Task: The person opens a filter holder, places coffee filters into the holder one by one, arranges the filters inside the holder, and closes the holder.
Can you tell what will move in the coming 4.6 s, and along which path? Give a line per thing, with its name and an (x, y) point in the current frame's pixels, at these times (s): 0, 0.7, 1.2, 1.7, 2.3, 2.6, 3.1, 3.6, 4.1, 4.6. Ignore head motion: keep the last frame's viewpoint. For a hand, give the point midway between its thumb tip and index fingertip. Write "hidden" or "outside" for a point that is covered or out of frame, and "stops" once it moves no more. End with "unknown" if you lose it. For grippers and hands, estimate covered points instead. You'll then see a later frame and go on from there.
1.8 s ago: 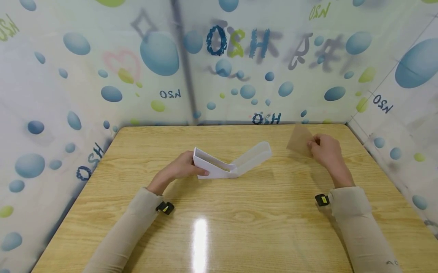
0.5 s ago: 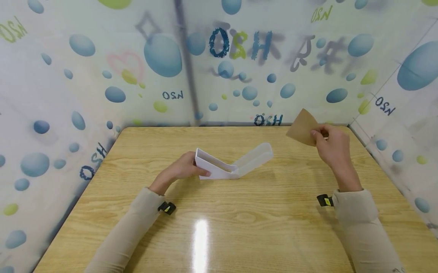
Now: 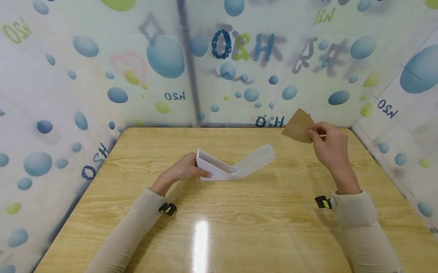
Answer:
brown paper coffee filter: (298, 127) (288, 127) (280, 126) (272, 125) (263, 127) (256, 131) (245, 134) (234, 138) (225, 141) (219, 147)
right hand: (304, 130) (294, 130) (287, 129) (279, 128) (270, 130) (262, 133) (250, 136) (239, 140) (230, 143) (224, 148)

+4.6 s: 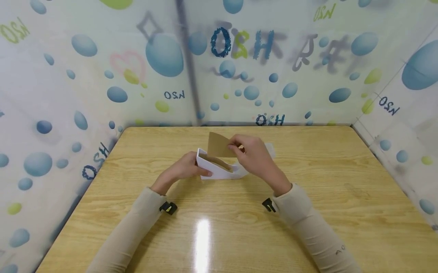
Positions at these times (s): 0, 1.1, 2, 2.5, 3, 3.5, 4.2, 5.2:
brown paper coffee filter: (219, 146) (214, 151) (211, 154) (211, 157) stops
right hand: (224, 147) (218, 152) (216, 154) (215, 156) (215, 158) (214, 160) (213, 161) (213, 165)

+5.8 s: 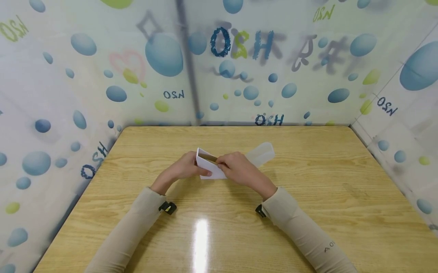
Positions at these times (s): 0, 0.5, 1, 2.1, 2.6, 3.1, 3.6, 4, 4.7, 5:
right hand: (212, 166) (211, 169) (211, 169) (223, 152) (233, 146) (243, 143) (252, 142) (259, 147) (264, 158) (264, 158)

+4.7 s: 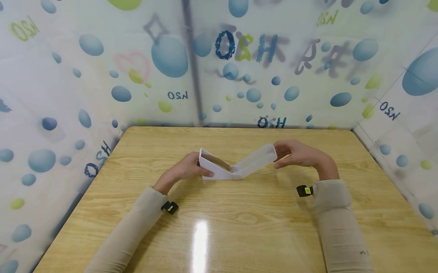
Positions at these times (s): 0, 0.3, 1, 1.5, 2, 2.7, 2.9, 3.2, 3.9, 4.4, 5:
right hand: (266, 159) (266, 160) (264, 159) (264, 159) (262, 158) (257, 156) (257, 155) (254, 155) (249, 154) (246, 154) (241, 152)

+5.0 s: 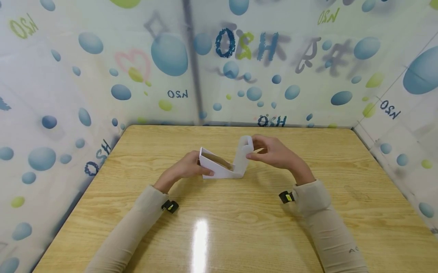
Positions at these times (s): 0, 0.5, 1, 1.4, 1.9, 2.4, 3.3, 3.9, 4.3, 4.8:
right hand: (242, 151) (240, 151) (237, 151) (236, 152) (234, 152) (232, 152) (229, 155) stops

